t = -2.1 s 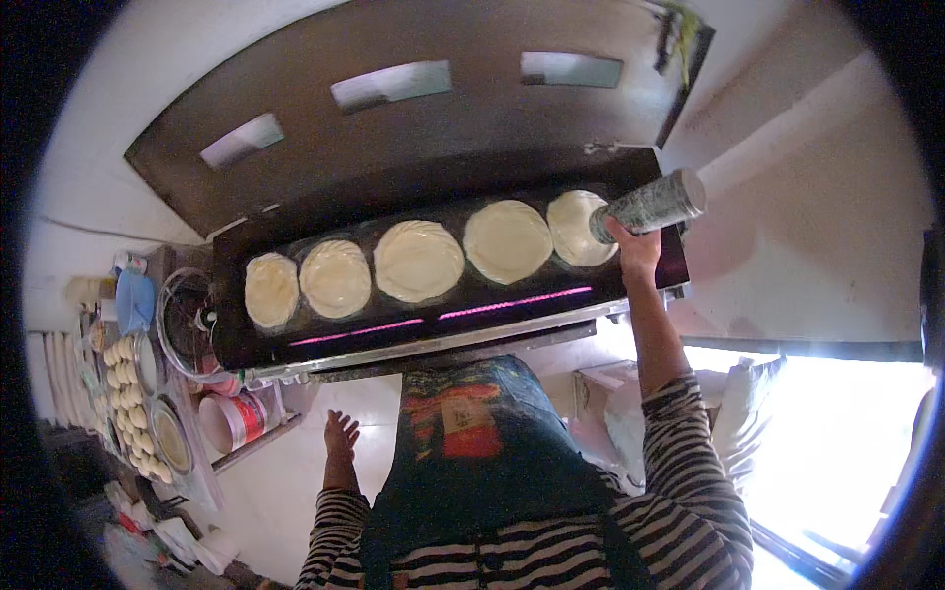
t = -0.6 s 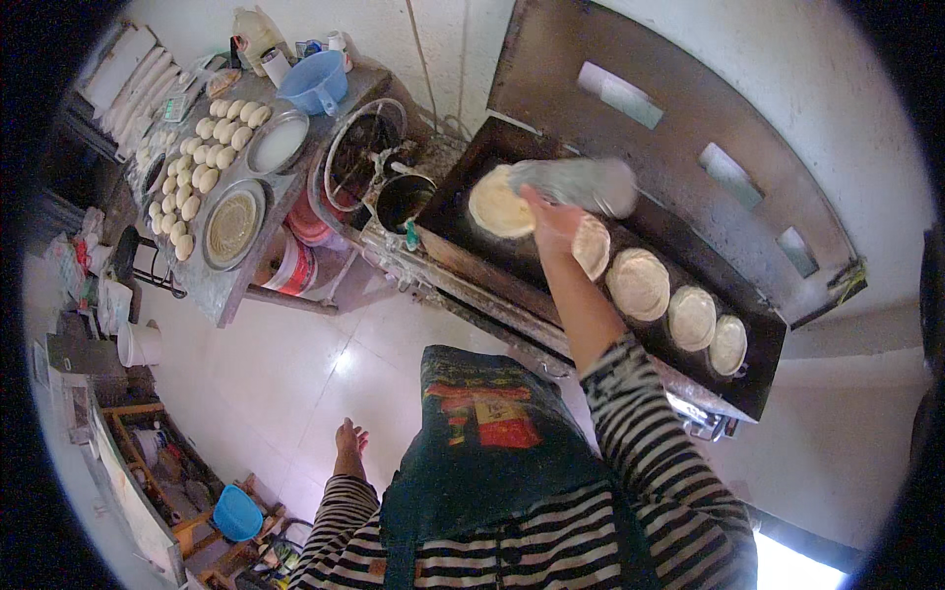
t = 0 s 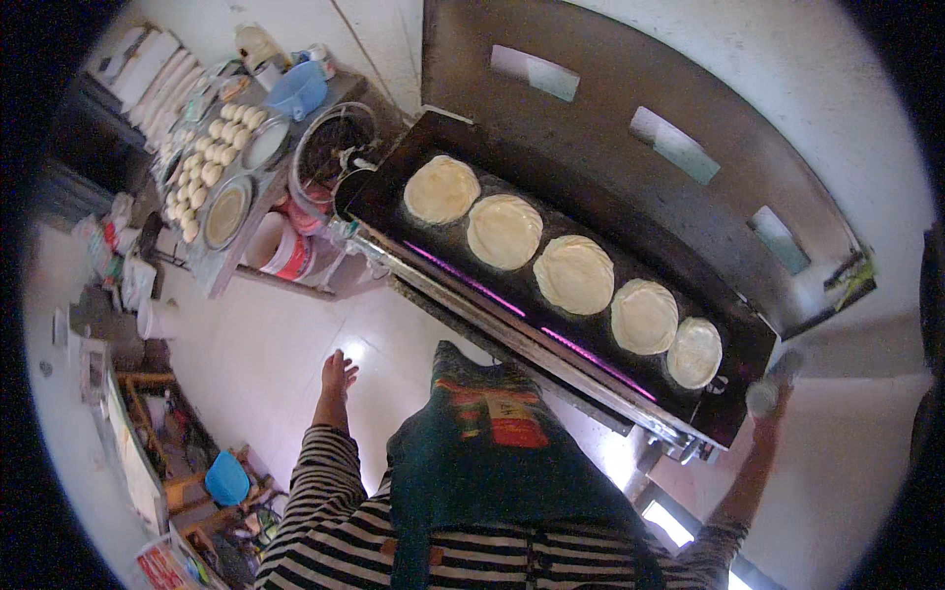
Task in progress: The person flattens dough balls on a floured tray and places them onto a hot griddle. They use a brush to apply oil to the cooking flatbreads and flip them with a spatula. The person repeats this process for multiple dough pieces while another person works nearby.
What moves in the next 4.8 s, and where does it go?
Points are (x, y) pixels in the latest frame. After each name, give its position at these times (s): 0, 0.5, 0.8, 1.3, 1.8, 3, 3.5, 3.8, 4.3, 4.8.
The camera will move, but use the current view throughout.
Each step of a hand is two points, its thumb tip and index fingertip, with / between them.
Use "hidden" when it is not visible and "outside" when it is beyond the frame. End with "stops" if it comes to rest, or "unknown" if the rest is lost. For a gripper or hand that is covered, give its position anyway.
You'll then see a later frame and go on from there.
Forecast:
pale dough piece: hidden hidden hidden hidden hidden (198, 154) (195, 163) (207, 205) (218, 204) (230, 209)
left hand: (339, 348)/(340, 353) (299, 379)/(301, 385) (283, 274)/(287, 275) (318, 147)/(323, 153) (315, 184)/(325, 195) (218, 240)/(216, 234) (217, 240)/(217, 237) (216, 238)/(215, 235) (213, 233)/(212, 228) (238, 226)/(235, 223)
right hand: (784, 382)/(780, 376) (765, 387)/(751, 388) (779, 400)/(777, 405) (610, 299)/(618, 287) (337, 229)/(333, 217) (215, 201)/(213, 185) (202, 168)/(204, 157) (233, 217)/(223, 219) (221, 231)/(215, 217) (231, 191)/(234, 172)

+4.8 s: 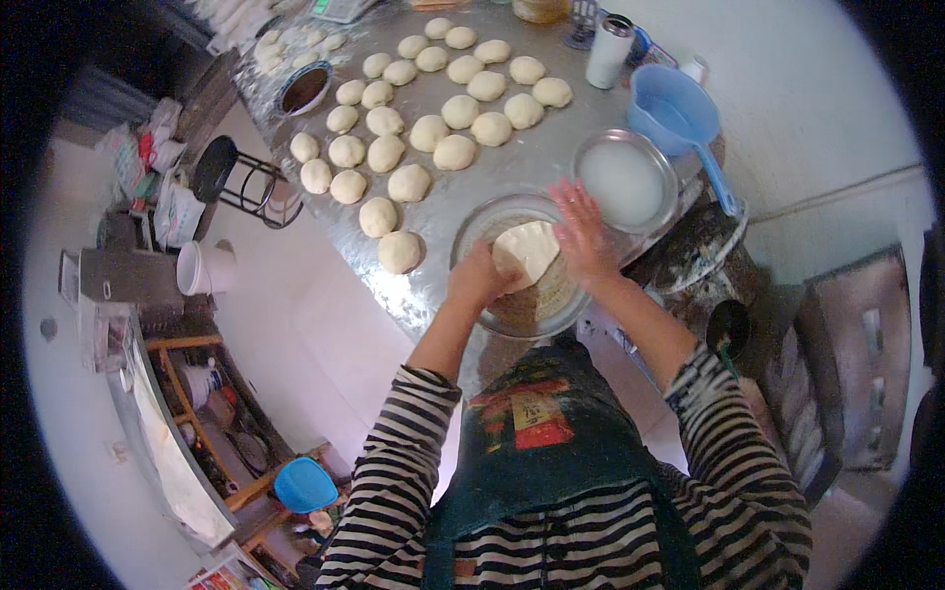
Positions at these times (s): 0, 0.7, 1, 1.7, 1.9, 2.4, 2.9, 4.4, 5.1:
pale dough piece: (526, 252) (738, 415) (799, 371) (779, 360) (774, 357) (783, 364) stops
pale dough piece: (384, 121) (384, 121) (384, 121) (384, 121) (384, 121) (384, 121) (384, 121) (507, 265) (515, 263)
left hand: (513, 273)/(489, 254) (728, 397)/(724, 383) (786, 336)/(789, 342) (736, 360)/(750, 352) (689, 370)/(698, 357) (516, 315)/(516, 299) (458, 267)/(451, 254) (453, 265)/(449, 251) (509, 281)/(489, 266)
right hand: (550, 230)/(555, 193) (744, 436)/(735, 408) (791, 396)/(794, 377) (768, 336)/(776, 311) (763, 349)/(778, 326) (754, 323)/(779, 288) (595, 201)/(600, 164) (481, 279)/(463, 244) (509, 243)/(508, 202)

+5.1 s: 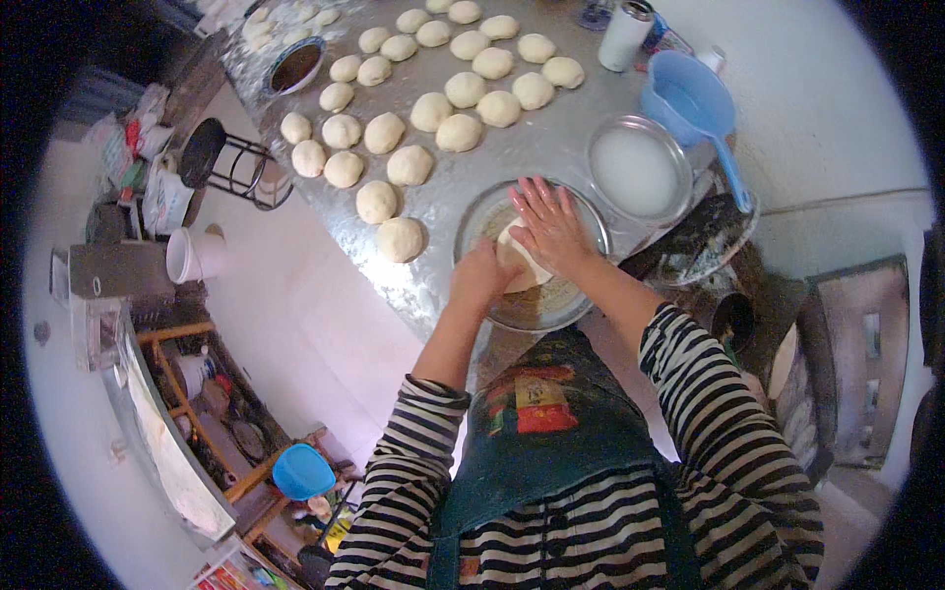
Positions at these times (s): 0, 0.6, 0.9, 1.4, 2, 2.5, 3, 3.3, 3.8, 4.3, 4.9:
pale dough piece: (524, 254) (703, 380) (780, 437) (788, 385) (782, 377) (795, 387) stops
pale dough piece: (307, 158) (307, 158) (307, 158) (307, 158) (307, 158) (307, 158) (307, 158) (553, 245) (526, 249) (529, 250) (522, 254)
left hand: (516, 270)/(493, 254) (694, 378)/(696, 337) (763, 408)/(769, 410) (802, 346)/(806, 345) (712, 404)/(724, 399) (497, 291)/(496, 277) (465, 268)/(453, 255) (459, 266)/(465, 248) (467, 282)/(450, 267) (525, 270)/(512, 246) (556, 278)/(517, 242)
right hand: (517, 230)/(516, 187) (719, 363)/(690, 346) (778, 463)/(781, 446) (779, 394)/(785, 375) (769, 378)/(789, 360) (729, 323)/(751, 281) (608, 193)/(616, 150) (538, 267)/(524, 233) (536, 269)/(523, 221) (557, 249)/(541, 237) (545, 279)/(528, 234)

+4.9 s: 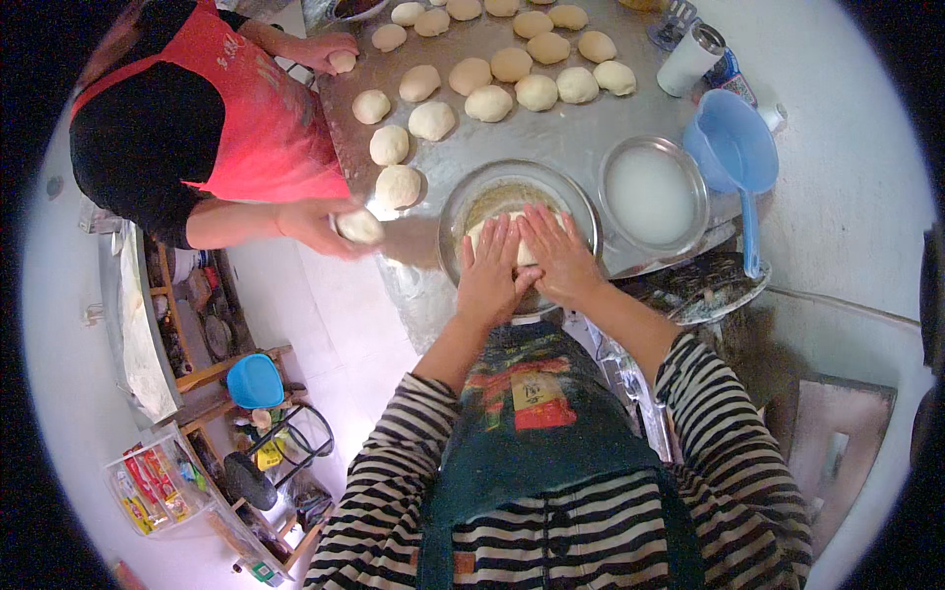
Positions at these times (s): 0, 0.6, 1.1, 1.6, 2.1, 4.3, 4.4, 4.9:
pale dough piece: (517, 239) (517, 243) (523, 243) (725, 552) (746, 520) (737, 504) stops
pale dough piece: (341, 60) (341, 60) (341, 60) (341, 60) (341, 60) (341, 60) (341, 60) (528, 221)
left hand: (538, 271)/(512, 224) (469, 234)/(464, 216) (488, 237)/(469, 224) (708, 506)/(708, 495) (738, 475)/(736, 475) (607, 442)/(616, 429) (539, 353)/(541, 336) (542, 231)/(534, 197)
right hand: (528, 269)/(525, 220) (464, 277)/(465, 233) (534, 300)/(561, 263) (692, 527)/(690, 501) (724, 514)/(731, 505) (750, 475)/(771, 458) (731, 467)/(751, 440) (609, 292)/(633, 248)

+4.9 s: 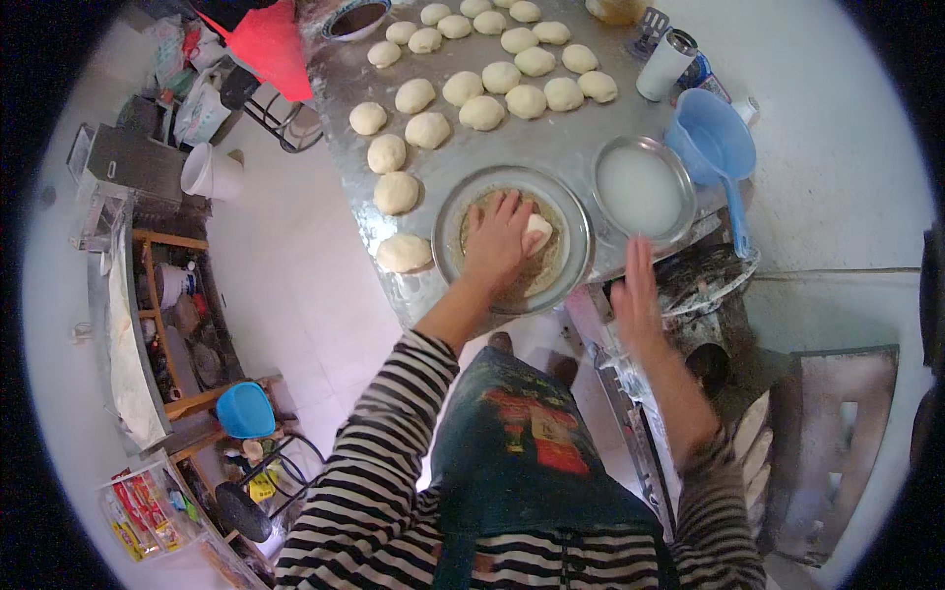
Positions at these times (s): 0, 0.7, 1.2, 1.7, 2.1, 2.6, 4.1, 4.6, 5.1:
pale dough piece: (520, 230) (502, 225) (504, 220) (489, 219) (607, 334) (726, 532) (739, 506) (748, 523) (748, 523)
pale dough piece: (403, 252) (403, 252) (403, 252) (403, 252) (403, 252) (403, 252) hidden (410, 246) (409, 299)
left hand: (537, 232)/(528, 201) (513, 251)/(504, 210) (449, 238)/(448, 224) (488, 227)/(469, 226) (679, 358)/(680, 346) (741, 516)/(742, 515) (661, 504)/(667, 491) (429, 244)/(416, 224) (421, 300)/(402, 272)
right hand: (609, 284)/(628, 239) (500, 245)/(504, 202) (460, 256)/(459, 213) (551, 271)/(560, 235) (706, 385)/(676, 360) (723, 560)/(733, 550) (737, 498)/(754, 484) (699, 482)/(713, 448) (596, 388)/(596, 350)

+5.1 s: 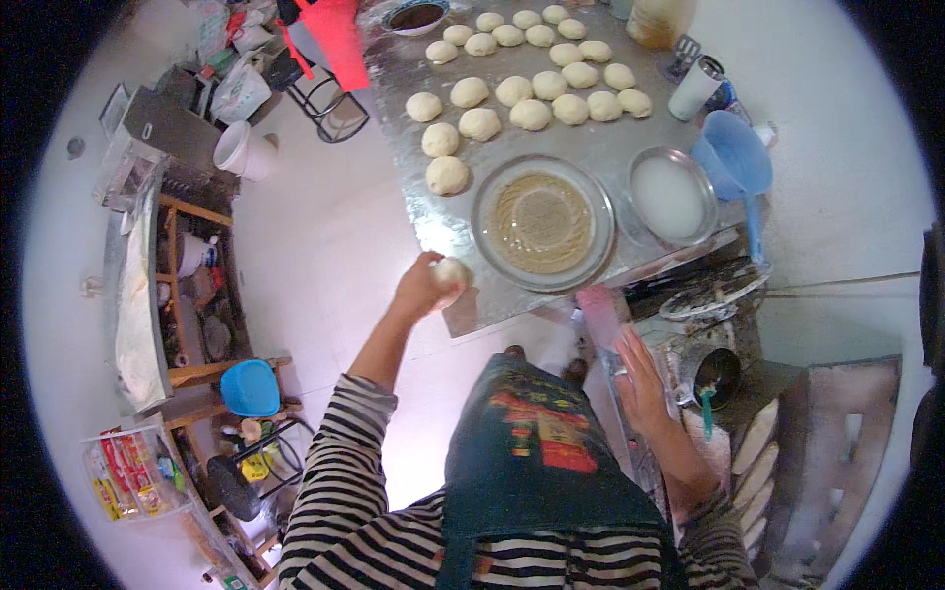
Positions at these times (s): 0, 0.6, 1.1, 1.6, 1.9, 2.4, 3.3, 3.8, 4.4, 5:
pale dough piece: (449, 274) (544, 218) (539, 218) (539, 218) (560, 215) (706, 455) (741, 558) (741, 556) (743, 548) (743, 558)
left hand: (458, 279)/(443, 252) (576, 252)/(562, 209) (458, 229)/(459, 213) (523, 225)/(501, 200) (554, 227)/(546, 217) (650, 448)/(652, 430) (754, 535)/(751, 535) (752, 550)/(755, 551) (724, 558)/(728, 557) (666, 483)/(664, 471)
right hand: (619, 374)/(622, 337) (632, 200)/(644, 168) (494, 243)/(489, 208) (547, 208)/(541, 176) (610, 296)/(597, 278) (734, 453)/(738, 423) (713, 576)/(716, 565) (736, 539)/(753, 526) (714, 560)/(736, 545) (745, 546)/(759, 536)

